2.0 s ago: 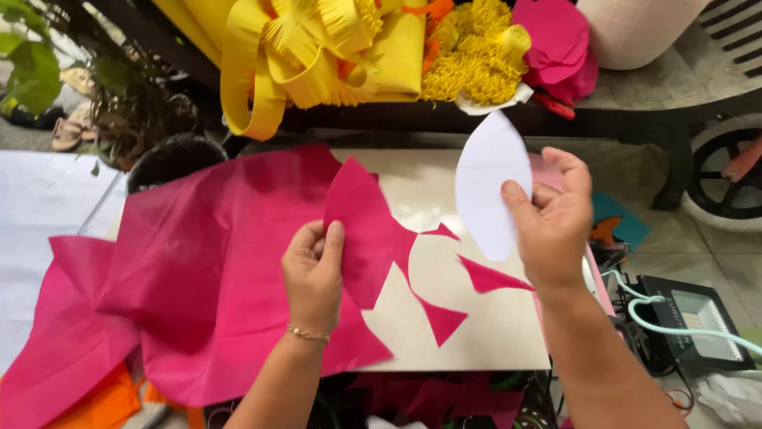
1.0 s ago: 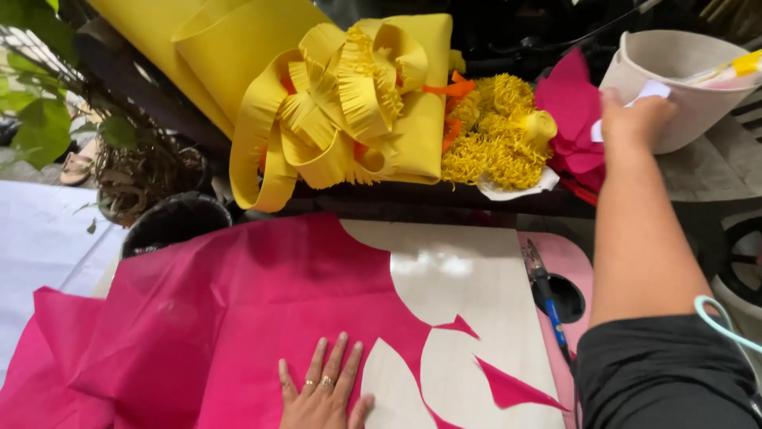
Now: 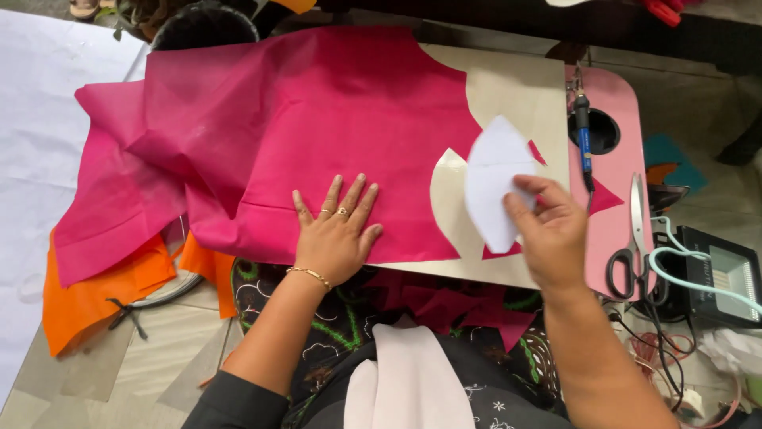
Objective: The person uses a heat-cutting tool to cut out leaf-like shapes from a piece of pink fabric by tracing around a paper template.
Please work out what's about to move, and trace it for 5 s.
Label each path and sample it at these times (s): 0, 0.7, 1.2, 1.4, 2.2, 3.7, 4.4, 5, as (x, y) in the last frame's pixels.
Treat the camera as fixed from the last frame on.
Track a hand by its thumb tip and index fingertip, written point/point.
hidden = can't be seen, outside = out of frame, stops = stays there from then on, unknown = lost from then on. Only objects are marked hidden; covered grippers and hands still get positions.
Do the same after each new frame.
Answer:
large pink fabric sheet: (280, 155) (278, 142) (280, 134) (280, 133) (274, 162) (280, 153) stops
white paper leaf template: (500, 185) (521, 143) (424, 185) (425, 187) (417, 257) (455, 159) stops
left hand: (379, 226)/(376, 189) (393, 211)/(385, 170) (387, 199)/(386, 159) (399, 208)/(399, 171) (389, 226)/(390, 186) (457, 171)/(452, 133) (461, 178)/(454, 134) (466, 187)/(458, 137)
right hand: (516, 196)/(522, 178) (531, 165)/(541, 147) (434, 198)/(444, 180) (444, 200)/(453, 184) (427, 276)/(428, 248) (501, 175)/(503, 163) (494, 206)/(499, 192) (494, 207)/(498, 192)

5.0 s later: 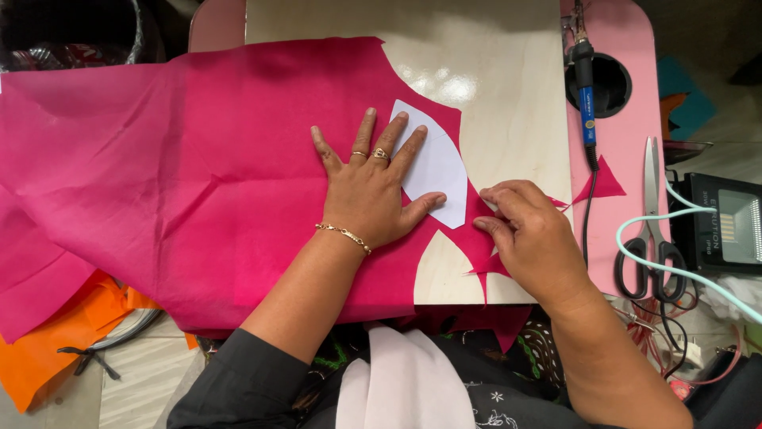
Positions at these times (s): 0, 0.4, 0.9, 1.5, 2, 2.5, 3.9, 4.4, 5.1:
blue and black heat-cutting tool: (586, 93) (586, 93) (586, 93) (586, 93) (586, 93) (586, 93) (586, 97) (642, 108) (511, 114)
right hand: (478, 219)/(481, 199) (476, 219)/(480, 195) (476, 219)/(480, 194) (577, 401)/(545, 396) (491, 408)/(505, 375) (480, 231)/(468, 221) (594, 96)/(580, 94) (617, 110)/(638, 106) (484, 121)/(489, 104)

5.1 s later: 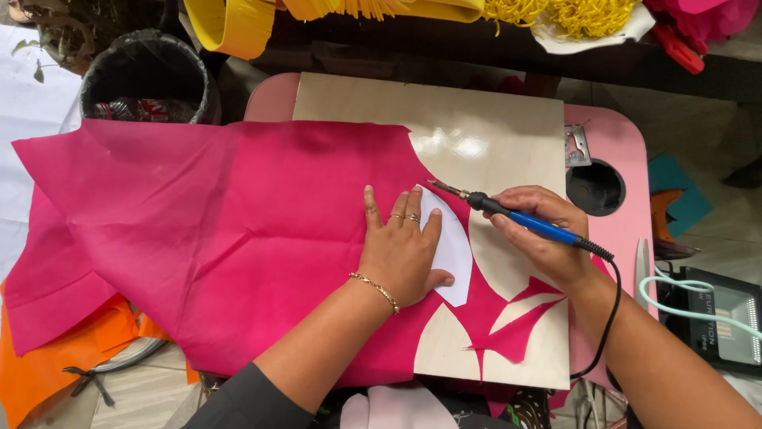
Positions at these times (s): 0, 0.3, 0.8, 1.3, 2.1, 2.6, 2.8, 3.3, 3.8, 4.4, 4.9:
right hand: (494, 217)/(499, 204) (495, 217)/(498, 203) (491, 217)/(493, 200) (489, 216)/(492, 201) (489, 216)/(492, 200) (493, 219)/(493, 202) (494, 220)/(492, 204) (496, 222)/(497, 205) (500, 227)/(499, 207) (505, 233)/(503, 211) (507, 234)/(506, 213)

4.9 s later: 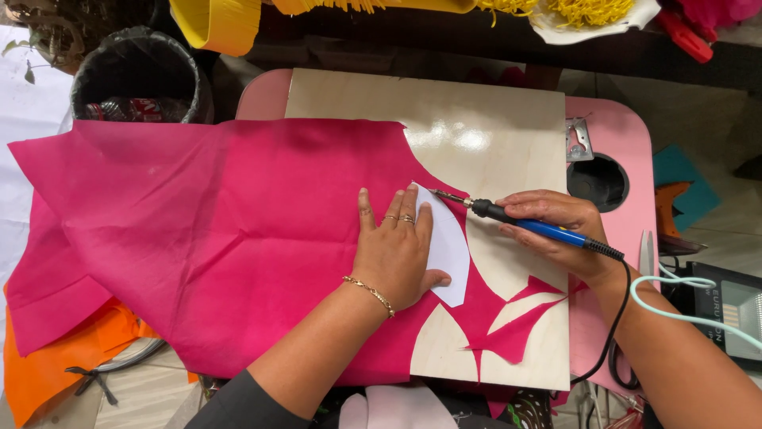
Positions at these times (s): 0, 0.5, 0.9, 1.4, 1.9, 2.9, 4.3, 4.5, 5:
blue and black heat-cutting tool: (523, 223) (525, 226) (517, 230) (512, 228) (512, 227) (527, 241) (532, 261) (530, 266) (530, 277)
right hand: (505, 234)/(504, 211) (506, 233)/(505, 215) (497, 235)/(495, 223) (492, 230)/(489, 220) (495, 232)/(492, 219) (509, 245)/(505, 231) (520, 264)/(510, 255) (520, 265)/(510, 260) (521, 272)/(511, 273)

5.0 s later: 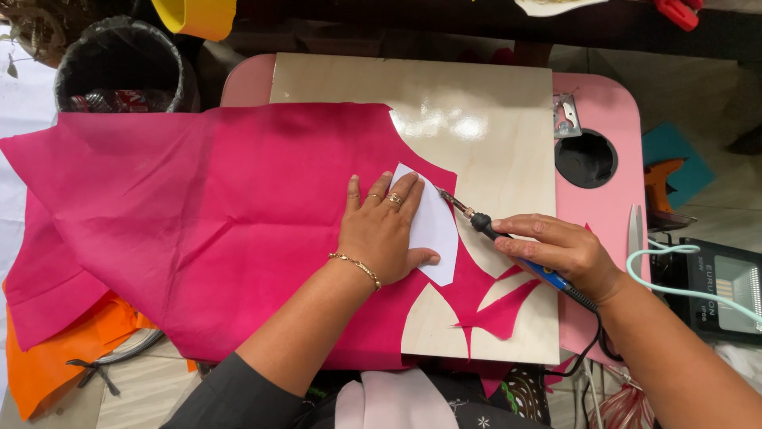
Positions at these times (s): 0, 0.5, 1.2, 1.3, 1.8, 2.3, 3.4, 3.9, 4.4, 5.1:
blue and black heat-cutting tool: (516, 250) (515, 260) (514, 272) (514, 274) (511, 285) (510, 290) (509, 304) (510, 311) (510, 317) (511, 326)
left hand: (440, 259)/(419, 184) (437, 258)/(427, 190) (436, 258)/(433, 201) (437, 258)/(434, 202) (436, 257)/(433, 203) (434, 258)/(435, 201) (433, 256)/(439, 211) (433, 257)/(442, 218) (432, 255)/(441, 222) (433, 255)/(442, 225)
right hand: (506, 246)/(496, 246) (506, 259)/(497, 256) (507, 274)/(496, 266) (507, 276)/(496, 268) (507, 286)/(496, 277) (505, 291)/(492, 280) (511, 319)/(490, 294) (514, 327)/(492, 299) (518, 346)/(492, 308) (513, 350)/(491, 313)

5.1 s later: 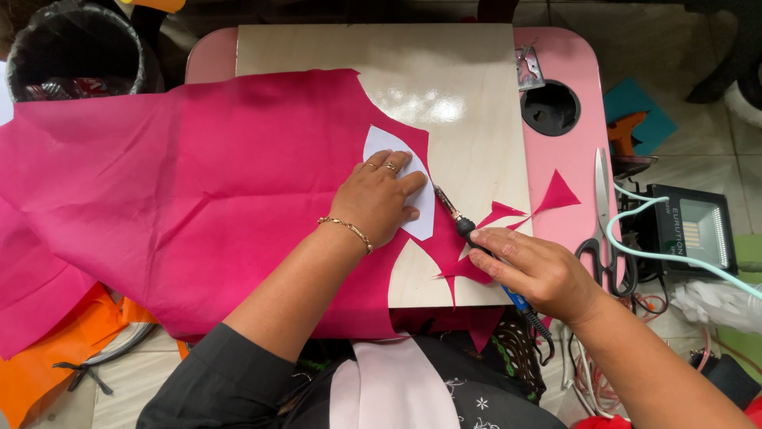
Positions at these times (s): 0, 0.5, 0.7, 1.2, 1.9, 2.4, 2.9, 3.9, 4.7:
blue and black heat-cutting tool: (489, 260) (489, 263) (488, 264) (487, 270) (485, 278) (480, 285) (475, 291) (471, 308) (461, 299)
right hand: (493, 280)/(471, 252) (488, 267)/(470, 254) (486, 267)/(469, 255) (488, 275)/(469, 261) (487, 280)/(467, 267) (481, 285)/(463, 272) (476, 292)/(460, 279) (467, 306)/(451, 291) (454, 296)/(444, 285)

